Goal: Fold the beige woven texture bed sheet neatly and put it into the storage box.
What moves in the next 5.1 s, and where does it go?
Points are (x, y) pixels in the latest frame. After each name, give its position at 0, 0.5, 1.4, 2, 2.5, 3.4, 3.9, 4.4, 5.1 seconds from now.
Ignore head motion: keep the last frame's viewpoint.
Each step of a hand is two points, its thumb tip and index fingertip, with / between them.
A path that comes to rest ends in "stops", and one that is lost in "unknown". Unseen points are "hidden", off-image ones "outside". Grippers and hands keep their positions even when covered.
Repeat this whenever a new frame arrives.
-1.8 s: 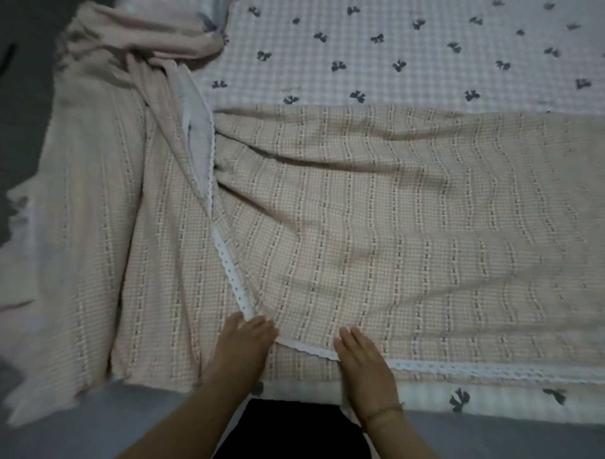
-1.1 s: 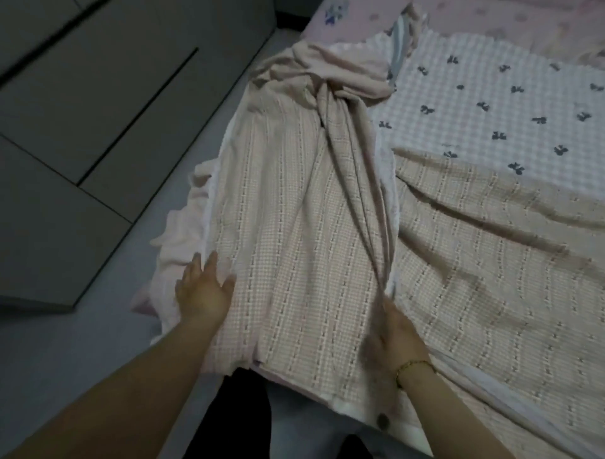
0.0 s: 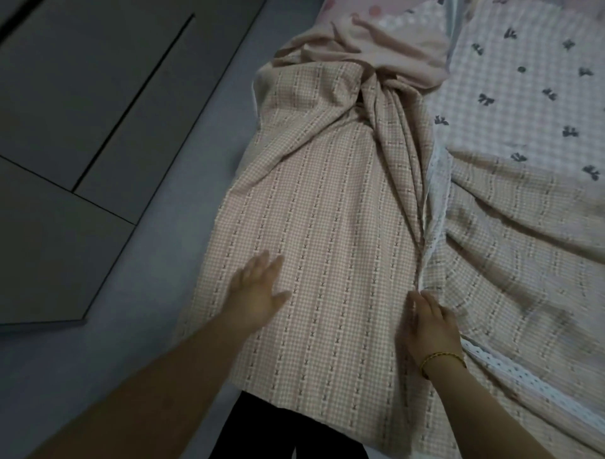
beige woven bed sheet with lace trim: (463, 274) (559, 298) (566, 340) (412, 288) (342, 302) (361, 162) (351, 86) stops
checked bow-print bedspread with pink ruffle: (534, 90) (534, 90) (534, 90) (534, 90) (534, 90) (534, 90) (498, 106) (442, 79) (433, 82)
left hand: (285, 283)/(272, 245) (313, 295)/(309, 251) (278, 339)/(276, 350) (229, 269)/(236, 269) (162, 321)/(173, 326) (291, 89)/(294, 55) (356, 75)/(364, 76) (290, 2)/outside (280, 34)/(271, 36)
right hand: (409, 318)/(413, 284) (449, 313)/(436, 301) (393, 422)/(384, 406) (295, 357)/(287, 344) (273, 388)/(263, 366) (292, 143)/(326, 136) (305, 148)/(320, 167) (293, 120)/(328, 153) (294, 115)/(326, 148)

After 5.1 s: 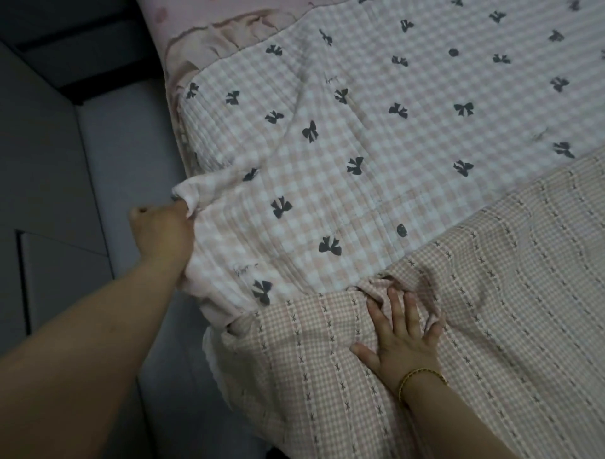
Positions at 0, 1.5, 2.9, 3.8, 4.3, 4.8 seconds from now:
beige woven bed sheet with lace trim: (501, 322) outside outside outside outside outside
checked bow-print bedspread with pink ruffle: (406, 128) (282, 67) stops
left hand: (187, 208)/(175, 215) outside outside outside outside outside
right hand: (361, 344)/(375, 298) outside outside outside outside outside

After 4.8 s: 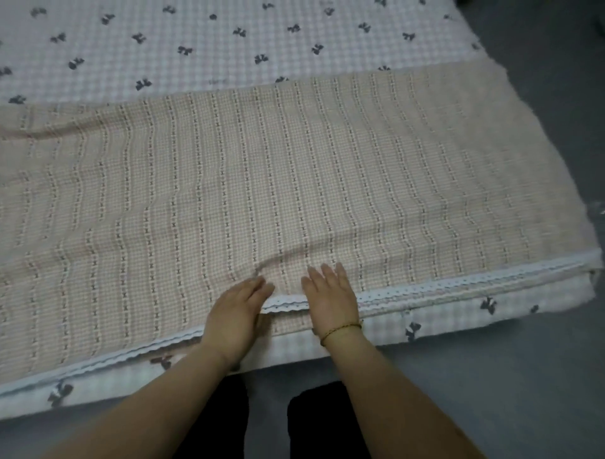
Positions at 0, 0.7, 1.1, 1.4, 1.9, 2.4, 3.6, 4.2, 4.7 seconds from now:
beige woven bed sheet with lace trim: (236, 203) (320, 191) (382, 176) (440, 178) (472, 170) (491, 167) (503, 173) outside outside
left hand: (257, 316)/(263, 296) (357, 306)/(376, 271) (450, 266)/(450, 253) (486, 269)/(485, 250) (546, 261)/(546, 241) (573, 258)/(569, 255) (574, 209)/(551, 203) outside outside
right hand: (313, 297)/(310, 268) (473, 268)/(468, 246) (517, 240)/(498, 238) (552, 255)/(527, 252) (588, 258)/(586, 245) (587, 255)/(587, 255) (562, 249)/(560, 246) outside outside

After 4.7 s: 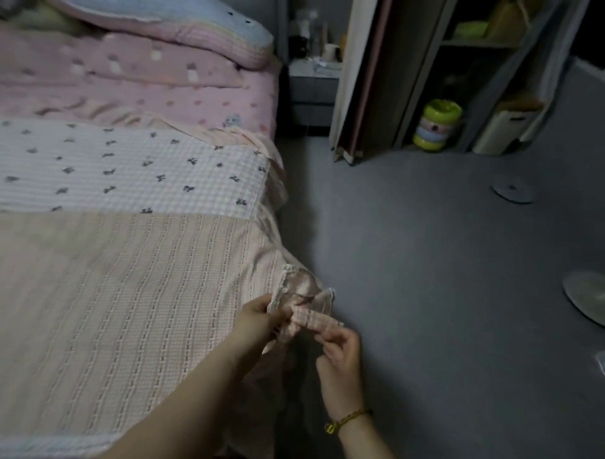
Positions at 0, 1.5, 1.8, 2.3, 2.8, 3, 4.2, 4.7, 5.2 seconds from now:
beige woven bed sheet with lace trim: (113, 317) (161, 230) (179, 236) (216, 228) (213, 171) (180, 136) hidden hidden (300, 190)
left hand: (290, 310)/(296, 311) (279, 282)/(294, 279) (285, 270)/(301, 264) (309, 299)/(324, 282) (233, 52)/(290, 13) outside unknown
right hand: (316, 359)/(318, 337) (285, 266)/(288, 260) (301, 285)/(300, 289) (332, 311)/(324, 309) (298, 282)/(284, 278) (305, 250)/(288, 241) unknown

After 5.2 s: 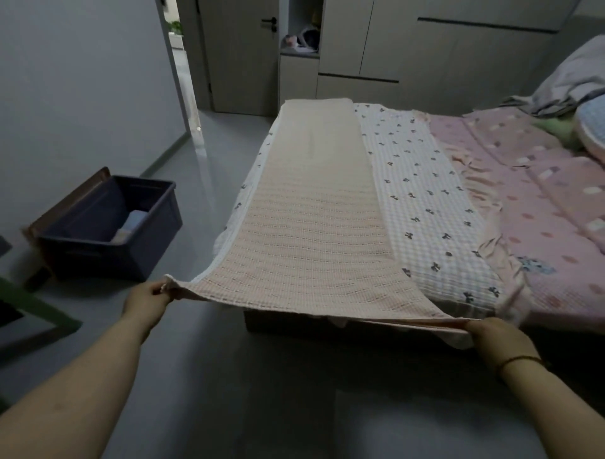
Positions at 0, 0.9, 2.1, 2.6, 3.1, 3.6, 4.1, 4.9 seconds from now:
beige woven bed sheet with lace trim: (317, 208) (318, 176) (313, 201) (312, 204) (311, 163) (317, 147) (315, 168) (314, 171)
left hand: (172, 291)/(175, 287) (236, 203)/(233, 207) (263, 249)/(245, 240) (238, 271)/(229, 279) (237, 218)/(238, 220) (246, 174)/(246, 172) (299, 206)/(297, 205) (287, 199)/(281, 200)
right hand: (457, 329)/(445, 320) (395, 219)/(393, 221) (369, 272)/(384, 264) (383, 283)/(390, 291) (394, 224)/(390, 232) (390, 183)/(391, 194) (301, 204)/(303, 203) (355, 205)/(360, 208)

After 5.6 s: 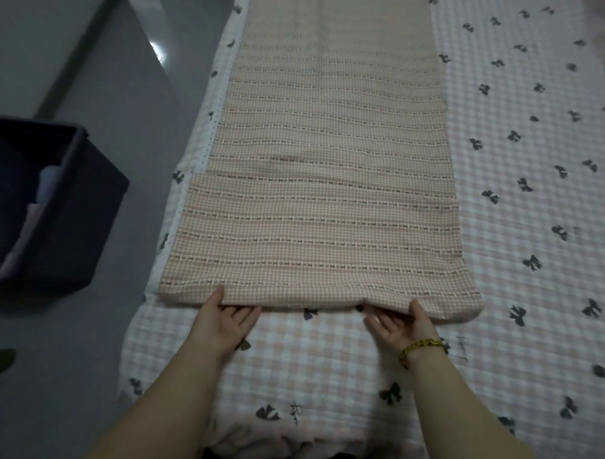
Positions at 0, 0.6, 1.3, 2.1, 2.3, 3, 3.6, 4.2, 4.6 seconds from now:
beige woven bed sheet with lace trim: (326, 142) (355, 92) (331, 259) (352, 80) (340, 94) (326, 128) (326, 144) (356, 97) (319, 244)
left hand: (230, 285)/(246, 288) (194, 226)/(216, 218) (120, 456)/(151, 417) (213, 131)/(222, 140) (270, 189)/(255, 174) (251, 216)/(227, 195) (238, 250)/(249, 251) (199, 231)/(202, 231) (143, 414)/(159, 388)
right hand: (405, 297)/(389, 299) (494, 250)/(486, 246) outside (462, 157)/(448, 162) (390, 201)/(410, 183) (385, 240)/(402, 225) (401, 263)/(390, 267) (502, 242)/(500, 244) outside/(425, 438)

